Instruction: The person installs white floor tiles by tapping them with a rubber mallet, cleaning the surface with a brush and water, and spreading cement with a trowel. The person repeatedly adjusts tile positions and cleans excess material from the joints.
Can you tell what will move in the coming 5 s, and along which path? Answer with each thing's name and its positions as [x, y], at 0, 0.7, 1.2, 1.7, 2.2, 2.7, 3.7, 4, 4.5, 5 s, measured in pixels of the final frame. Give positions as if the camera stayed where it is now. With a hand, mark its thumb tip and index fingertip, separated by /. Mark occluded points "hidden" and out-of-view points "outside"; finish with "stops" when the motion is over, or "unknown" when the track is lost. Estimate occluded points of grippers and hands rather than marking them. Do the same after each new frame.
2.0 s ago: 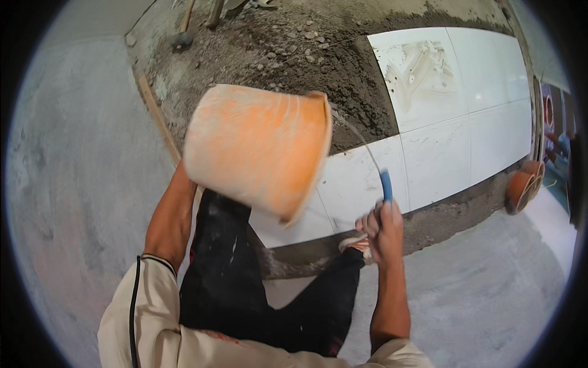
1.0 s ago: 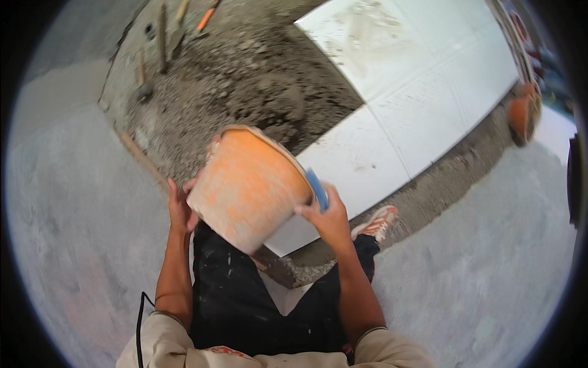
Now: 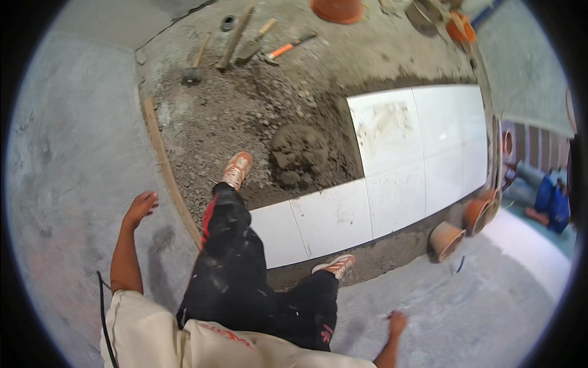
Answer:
steel trowel with wooden handle: [252, 48] [252, 48] [252, 48] [252, 48] [252, 48] [252, 48] [252, 48] [235, 107] [297, 131] [282, 149]
left hand: [159, 196]/[159, 196] [167, 187]/[173, 186] [192, 55]/[199, 52] outside outside outside [367, 127]/[368, 135] [362, 148]/[363, 162] [408, 156]/[411, 169] [422, 142]/[428, 157]
right hand: [400, 309]/[398, 313] [288, 213]/[288, 208] [266, 121]/[283, 137] [298, 41]/[285, 58] outside outside [262, 34]/[254, 32] [247, 88]/[240, 90] [293, 119]/[287, 123] [282, 131]/[276, 136]

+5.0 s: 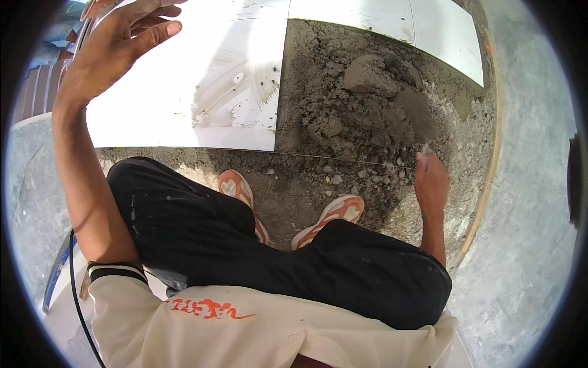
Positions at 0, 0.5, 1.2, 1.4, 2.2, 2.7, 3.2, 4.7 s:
steel trowel with wooden handle: [420, 124] [358, 125] [349, 53] [344, 51] [383, 97] [408, 94] [361, 65] [401, 28]
left hand: [167, 29]/[170, 2] [178, 37]/[183, 9] [156, 51]/[159, 22] [152, 58]/[154, 31] [150, 71]/[157, 36] [165, 67]/[169, 32] [171, 69]/[175, 34] [147, 93]/[146, 52]
right hand: [414, 152]/[419, 148] [371, 153]/[378, 148] [341, 73]/[349, 76] [333, 77]/[341, 77] [378, 103]/[374, 110] [392, 96]/[388, 101] [349, 75]/[347, 79] [408, 38]/[406, 44]

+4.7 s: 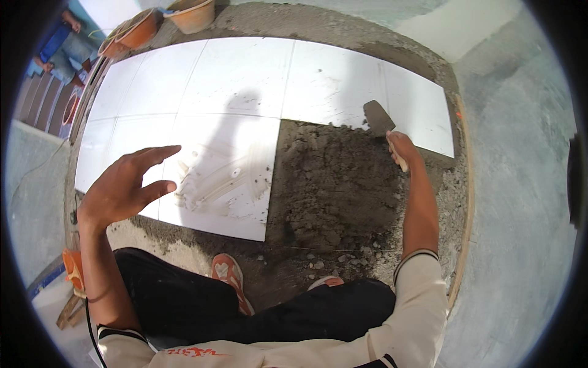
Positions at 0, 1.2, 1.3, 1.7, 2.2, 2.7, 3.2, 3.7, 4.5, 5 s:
steel trowel with wooden handle: [380, 121] [322, 166] [330, 147] [341, 153] [316, 143] [323, 119] [354, 156] [335, 125] [398, 160] [402, 161]
left hand: [176, 190]/[172, 148] [177, 191]/[177, 152] [176, 190]/[175, 150] [164, 195]/[162, 155] [165, 198]/[164, 157] [164, 196]/[164, 156] [172, 191]/[175, 149] [199, 191]/[202, 148] [211, 182]/[213, 144] [211, 186]/[213, 145]
right hand: [386, 132]/[384, 136] [325, 185]/[328, 183] [325, 181]/[328, 179] [335, 175]/[333, 176] [314, 162]/[318, 163] [333, 155]/[340, 145] [355, 186]/[363, 178] [337, 141]/[343, 145] [397, 177]/[403, 178] [403, 176]/[408, 178]

